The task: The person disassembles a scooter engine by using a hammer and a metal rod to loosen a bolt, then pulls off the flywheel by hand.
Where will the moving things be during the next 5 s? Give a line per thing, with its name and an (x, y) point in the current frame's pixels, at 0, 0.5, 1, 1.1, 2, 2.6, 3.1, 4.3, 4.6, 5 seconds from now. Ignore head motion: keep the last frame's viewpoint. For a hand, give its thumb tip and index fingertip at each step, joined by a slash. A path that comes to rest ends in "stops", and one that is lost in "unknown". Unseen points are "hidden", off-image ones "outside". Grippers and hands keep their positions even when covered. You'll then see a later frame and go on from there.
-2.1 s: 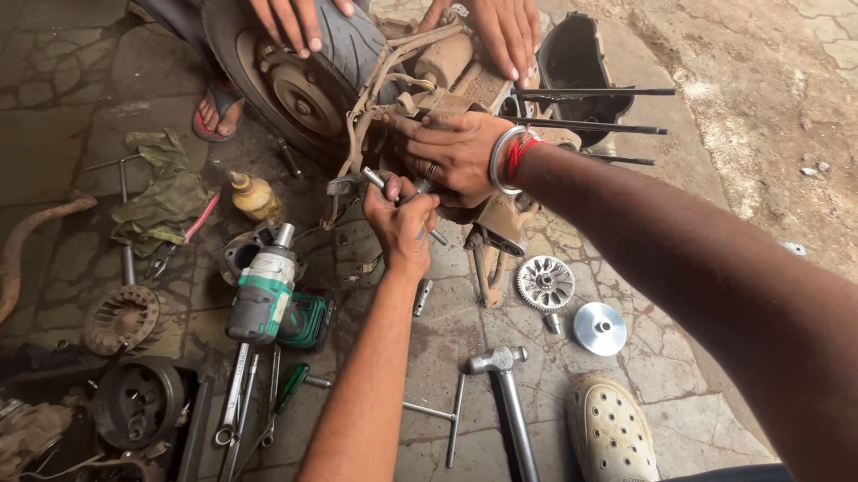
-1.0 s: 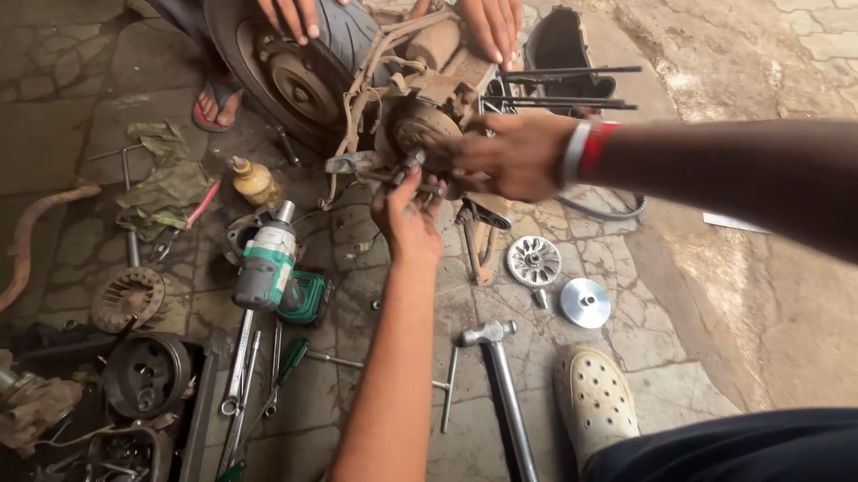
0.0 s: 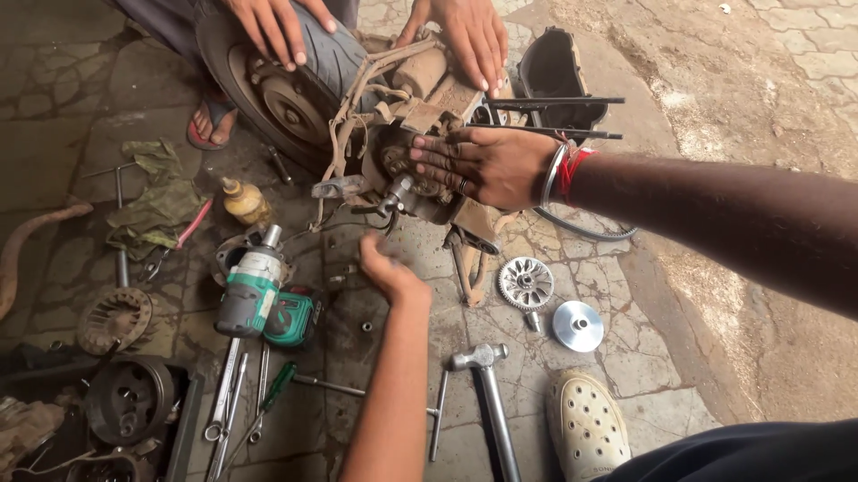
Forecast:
left hand: (376, 230)/(374, 222) (374, 197)/(376, 196) (366, 195)/(379, 201) (368, 195)/(383, 203) (368, 192)/(382, 184) (393, 193)/(370, 189) (381, 185)/(382, 186) (371, 187)/(368, 191) (387, 191)/(381, 198) (383, 186)/(384, 191)

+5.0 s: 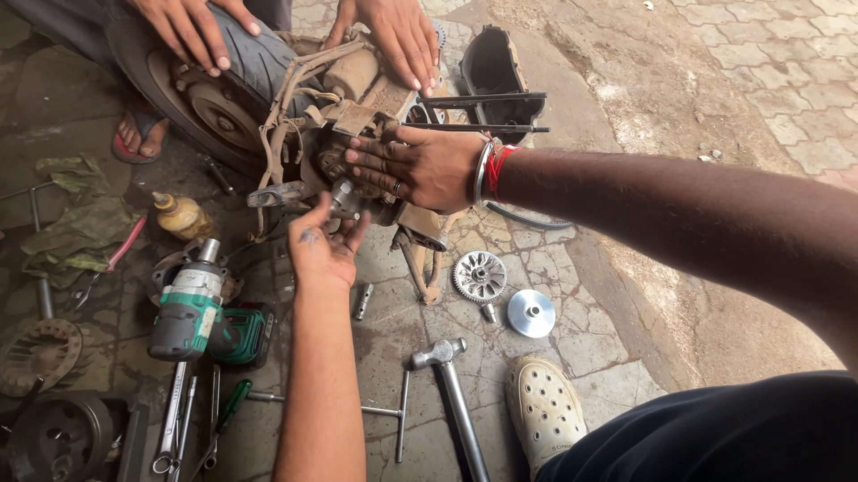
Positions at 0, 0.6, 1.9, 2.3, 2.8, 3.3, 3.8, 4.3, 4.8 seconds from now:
round rusty flywheel: (339, 158) (353, 166) (353, 173) (347, 218) (390, 336) (452, 291) (522, 218) (492, 250) (494, 285)
steel flywheel puller with rod handle: (341, 201) (338, 197) (337, 205) (333, 249) (366, 309) (408, 302) (460, 241) (446, 262) (458, 330)
left hand: (327, 191)/(329, 196) (307, 194)/(308, 197) (302, 209)/(317, 207) (303, 243)/(315, 243) (358, 297)/(369, 304) (377, 223)/(379, 292) (437, 219)/(397, 189) (467, 261)/(464, 254) (489, 311)/(486, 322)
right hand: (404, 194)/(353, 163) (443, 201)/(412, 198) (450, 134)/(450, 95) (452, 140)/(466, 107) (461, 150)/(463, 107) (462, 247)/(441, 247) (510, 226)/(484, 208) (480, 286)/(479, 211) (492, 356)/(484, 244)

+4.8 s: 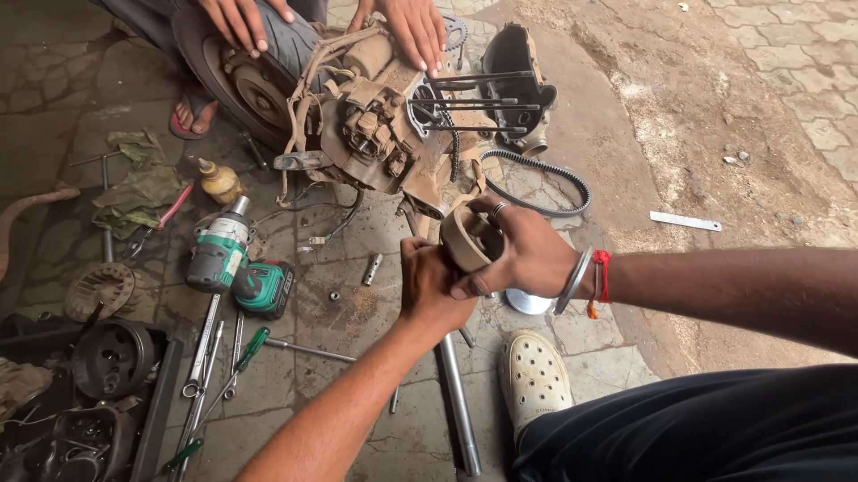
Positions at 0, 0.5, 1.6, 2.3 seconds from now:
round rusty flywheel: (472, 238) (455, 246) (486, 267) (504, 301)
steel flywheel puller with rod handle: (445, 285) (439, 281) (468, 323) (490, 355)
left hand: (474, 270)/(471, 279) (482, 261)/(462, 250) (505, 307)/(489, 289) (525, 309)/(504, 285)
right hand: (462, 294)/(469, 207) (451, 312)/(451, 197) (489, 327)/(486, 237) (526, 365)/(485, 269)

